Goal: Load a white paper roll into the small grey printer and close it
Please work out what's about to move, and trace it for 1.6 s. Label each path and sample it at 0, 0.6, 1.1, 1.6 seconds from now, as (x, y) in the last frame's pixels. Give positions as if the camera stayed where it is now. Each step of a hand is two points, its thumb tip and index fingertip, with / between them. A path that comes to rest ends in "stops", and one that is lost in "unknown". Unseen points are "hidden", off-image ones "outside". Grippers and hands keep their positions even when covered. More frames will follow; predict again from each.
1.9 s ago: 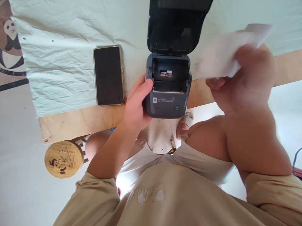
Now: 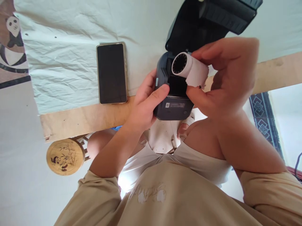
white paper roll with wide black core: (190, 68) (177, 87) (177, 105) (172, 112)
left hand: (167, 84)/(171, 68) (173, 94)/(167, 76) (175, 92)/(167, 74) (161, 78)/(170, 74)
right hand: (194, 87)/(194, 65) (183, 102)/(188, 90) (237, 58)/(220, 54) (181, 104)/(190, 48)

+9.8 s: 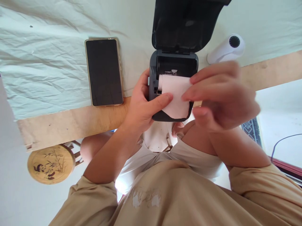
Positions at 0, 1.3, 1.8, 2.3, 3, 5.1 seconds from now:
white paper roll with narrow core: (175, 89) (179, 108) (175, 114) (175, 113) (175, 111) (254, 53)
left hand: (173, 91)/(165, 72) (180, 99)/(162, 58) (170, 83)/(170, 77) unknown
right hand: (189, 106)/(182, 95) (190, 92)/(179, 62) (184, 98)/(187, 54) (184, 99)/(186, 54) (179, 96)/(184, 56) (255, 47)/(240, 42)

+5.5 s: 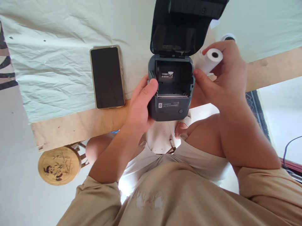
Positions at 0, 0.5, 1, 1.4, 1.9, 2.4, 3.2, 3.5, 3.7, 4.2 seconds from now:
small grey printer with black lid: (171, 85) (172, 84) (172, 85) (173, 85) (170, 82) (167, 80) (161, 78) stops
white paper roll with wide black core: (227, 38) (227, 38) (227, 38) (218, 48) (235, 36) (249, 43) hidden hidden hidden (224, 158)
white paper roll with narrow core: (209, 61) (198, 68) stops
left hand: (155, 76)/(168, 76) (156, 76)/(167, 78) (156, 78)/(167, 77) (156, 79)/(168, 78) (163, 77)/(164, 73) (171, 78)/(161, 65) (171, 96)/(167, 97) unknown
right hand: (195, 75)/(202, 58) (225, 61)/(249, 23) (218, 61)/(237, 26) (209, 64)/(217, 35) (227, 57)/(246, 30) (228, 61)/(249, 31) unknown

